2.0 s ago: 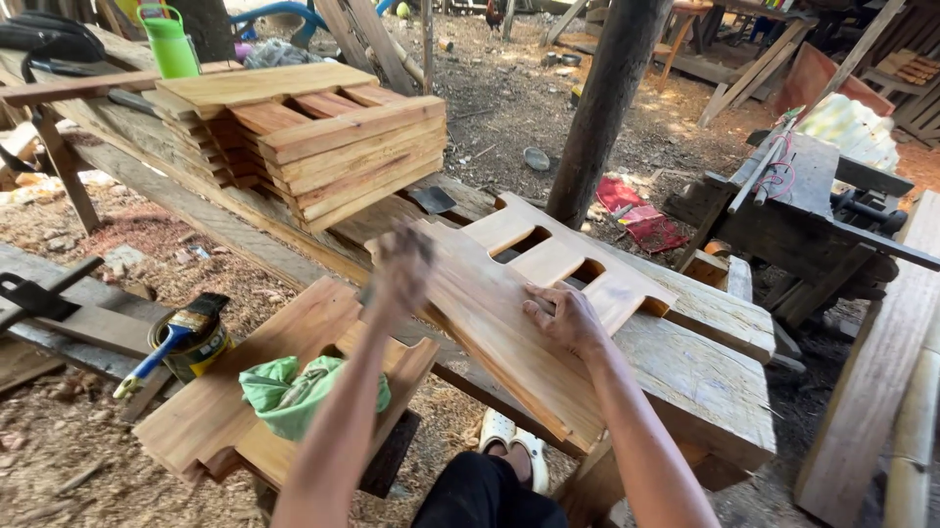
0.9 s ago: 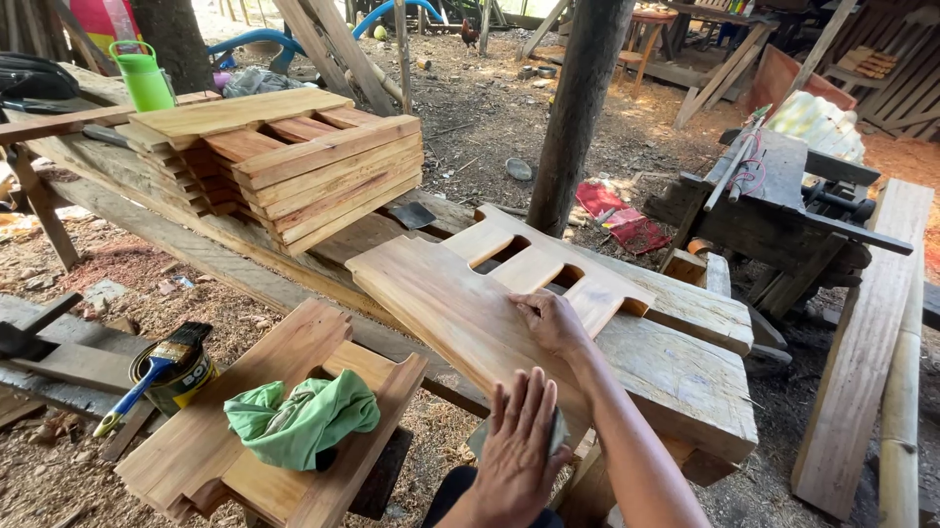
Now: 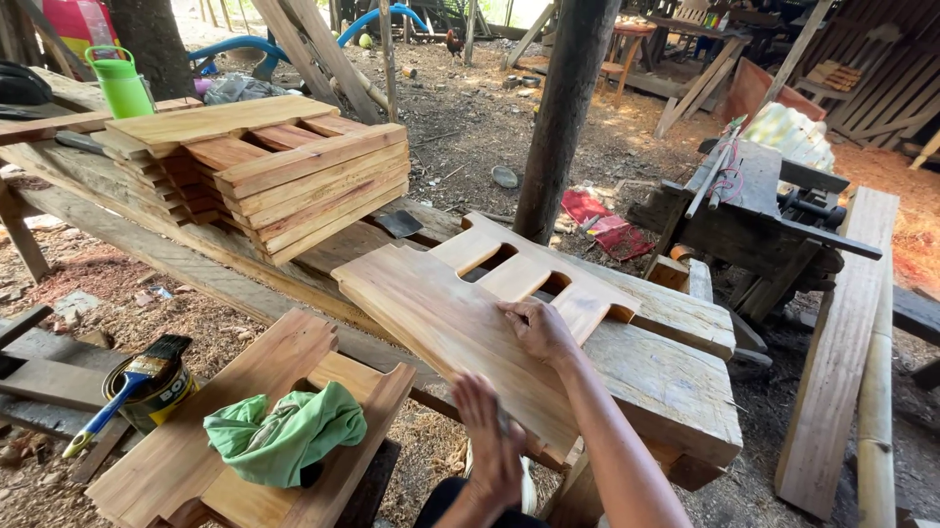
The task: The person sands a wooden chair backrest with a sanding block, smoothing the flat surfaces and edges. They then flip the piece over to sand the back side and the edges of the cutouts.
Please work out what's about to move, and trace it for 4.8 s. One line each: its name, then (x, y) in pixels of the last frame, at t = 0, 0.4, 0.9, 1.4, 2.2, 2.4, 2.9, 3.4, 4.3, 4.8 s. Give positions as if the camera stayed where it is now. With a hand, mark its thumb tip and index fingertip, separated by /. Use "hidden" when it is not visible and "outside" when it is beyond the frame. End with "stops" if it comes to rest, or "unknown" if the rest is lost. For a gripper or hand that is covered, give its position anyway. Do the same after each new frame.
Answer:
dark gray sandpaper pad: (488, 418) (450, 379) (415, 341) (474, 396) (431, 354) (372, 303) (411, 333) (444, 368) (419, 326) (467, 362)
left hand: (503, 415)/(471, 373) (462, 376)/(426, 348) (428, 341)/(393, 328) (479, 392)/(440, 367) (438, 348)/(402, 333) (381, 299)/(353, 297) (418, 324)/(382, 313) (444, 352)/(404, 330) (440, 315)/(386, 308) (476, 364)/(455, 329)

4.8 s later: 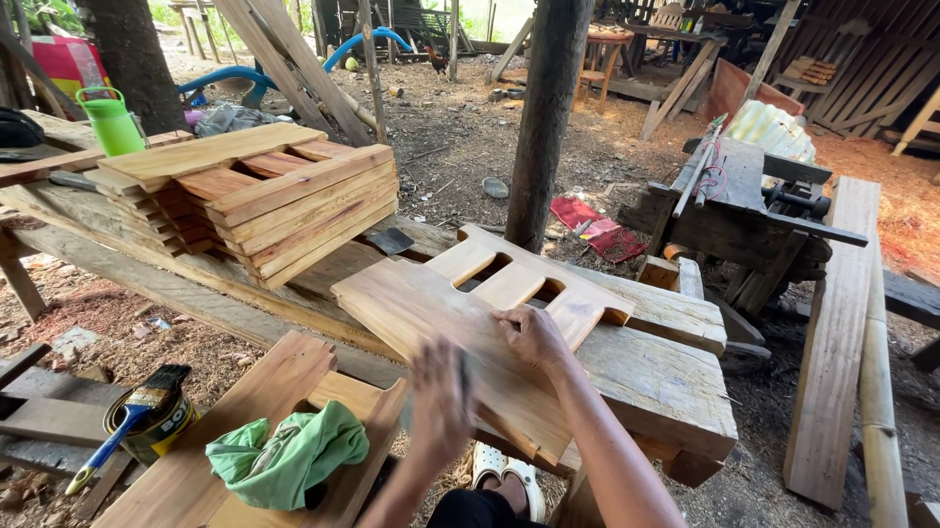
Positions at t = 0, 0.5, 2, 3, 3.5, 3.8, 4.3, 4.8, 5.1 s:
dark gray sandpaper pad: (458, 373) (374, 303) (370, 318) (412, 365) (395, 362) (395, 358) (436, 371) (468, 422) (407, 334)
left hand: (467, 373)/(445, 341) (394, 301)/(376, 279) (401, 313)/(351, 320) (444, 350)/(396, 365) (423, 349)/(410, 348) (415, 354)/(400, 358) (435, 385)/(409, 357) (480, 430)/(439, 393) (419, 343)/(388, 324)
right hand: (501, 323)/(494, 314) (503, 324)/(497, 314) (505, 325)/(498, 315) (504, 325)/(497, 318) (500, 345)/(497, 329) (497, 349)/(508, 317) (495, 345)/(509, 320) (496, 345)/(514, 333) (496, 345)/(514, 335)

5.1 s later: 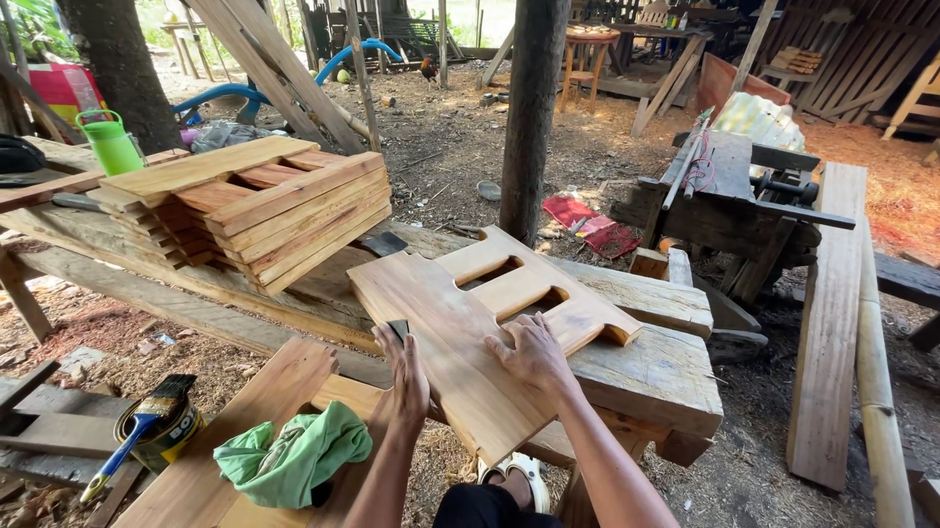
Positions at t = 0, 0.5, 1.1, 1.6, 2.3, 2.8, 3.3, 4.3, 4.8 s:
dark gray sandpaper pad: (399, 333) (457, 390) (474, 431) (481, 442) (474, 444) (471, 445) (424, 384) (419, 381) (438, 397)
left hand: (411, 340)/(380, 325) (461, 405)/(430, 365) (493, 457)/(456, 403) (502, 474)/(463, 409) (496, 466)/(498, 412) (478, 449)/(495, 412) (435, 377)/(443, 358) (425, 375)/(433, 357) (429, 396)/(431, 370)

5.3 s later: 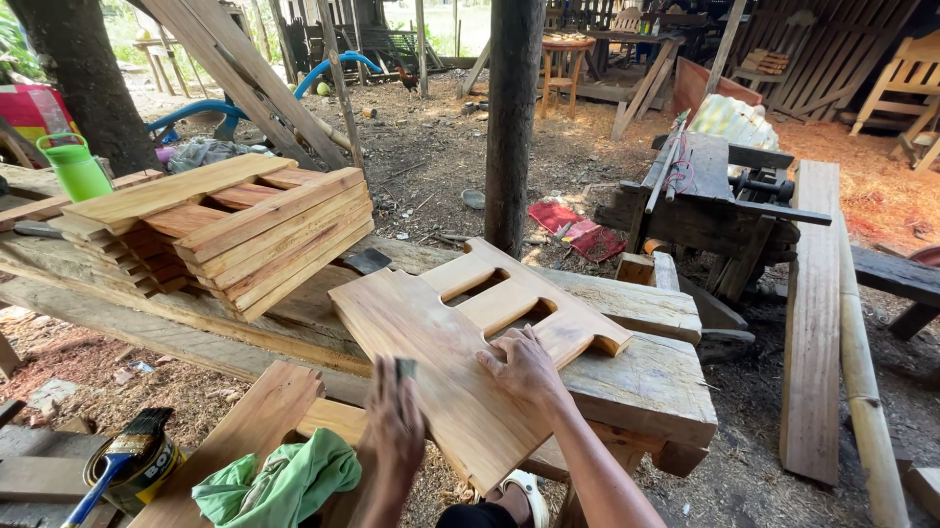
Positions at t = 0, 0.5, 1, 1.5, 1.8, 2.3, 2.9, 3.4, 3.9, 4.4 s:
dark gray sandpaper pad: (402, 373) (403, 383) (435, 436) (441, 443) (467, 480) (483, 490) (469, 480) (441, 456) (439, 436) (433, 425)
left hand: (406, 383)/(392, 358) (426, 390)/(386, 384) (441, 428)/(409, 416) (442, 432)/(411, 421) (475, 471)/(438, 451) (443, 440)/(420, 437) (429, 435)/(416, 429) (428, 427)/(399, 413) (448, 422)/(410, 404) (449, 419)/(408, 401)

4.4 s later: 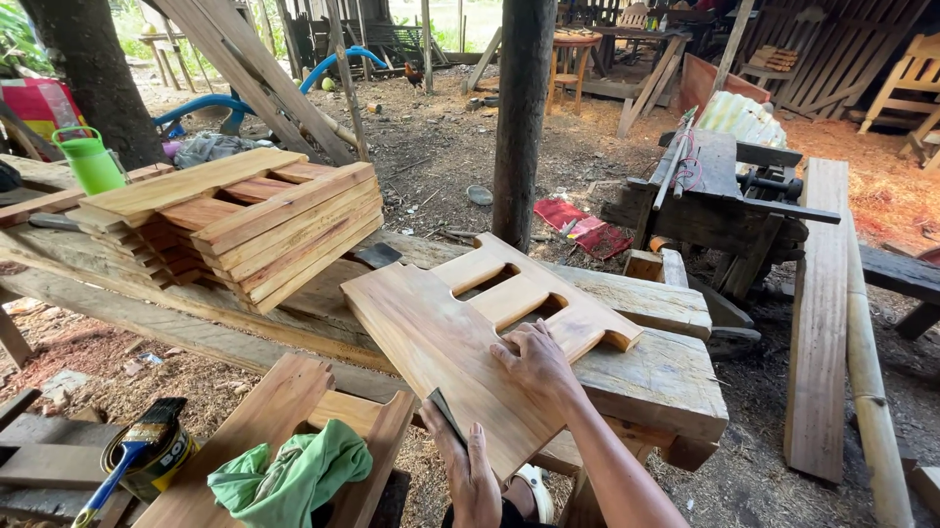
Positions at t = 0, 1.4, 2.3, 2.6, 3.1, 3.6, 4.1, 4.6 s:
dark gray sandpaper pad: (448, 418) (391, 319) (426, 372) (365, 286) (484, 425) (407, 306) (394, 306) (512, 430)
left hand: (465, 413)/(423, 394) (397, 324)/(384, 306) (434, 376)/(408, 346) (379, 282)/(354, 271) (498, 439)/(473, 388) (439, 310)/(417, 293) (419, 306)/(406, 288) (537, 456)/(506, 387)
right hand: (493, 348)/(502, 342) (489, 345)/(500, 338) (488, 347)/(500, 339) (491, 346)/(503, 339) (497, 344)/(500, 343) (505, 337)/(503, 341) (579, 317)/(582, 298) (568, 369)/(571, 311)

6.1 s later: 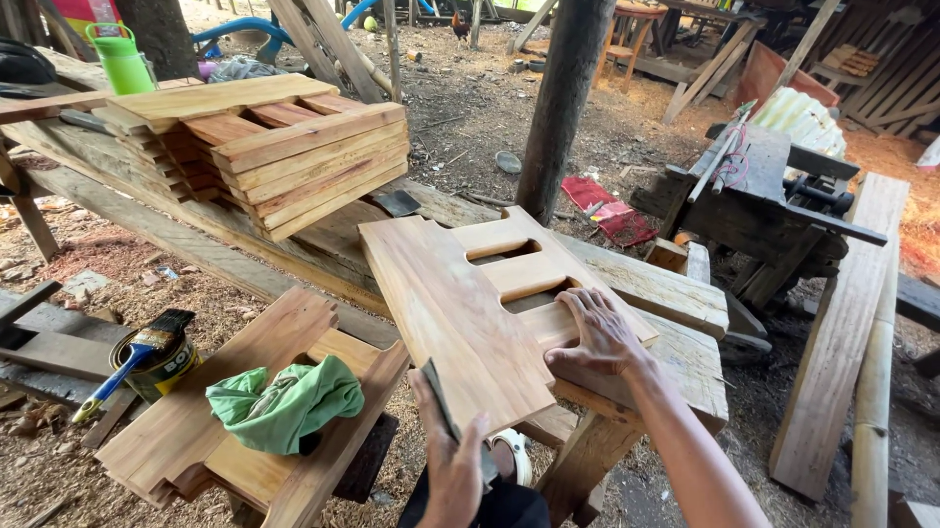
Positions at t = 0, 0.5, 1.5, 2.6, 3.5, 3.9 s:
slotted wooden chair backrest: (488, 305) (514, 300) (530, 288) (528, 283) (480, 282) (482, 277)
dark gray sandpaper pad: (448, 411) (401, 380) (411, 324) (443, 315) (430, 335) (514, 310)
left hand: (482, 415)/(412, 372) (409, 362)/(384, 322) (420, 315)/(416, 290) (444, 330)/(438, 298) (433, 357)/(430, 314) (523, 324)/(517, 293)
right hand: (547, 363)/(561, 298) (517, 370)/(569, 315) (555, 373)/(561, 298) (560, 368)/(556, 300) (551, 317)/(565, 292) (584, 295)/(594, 278)

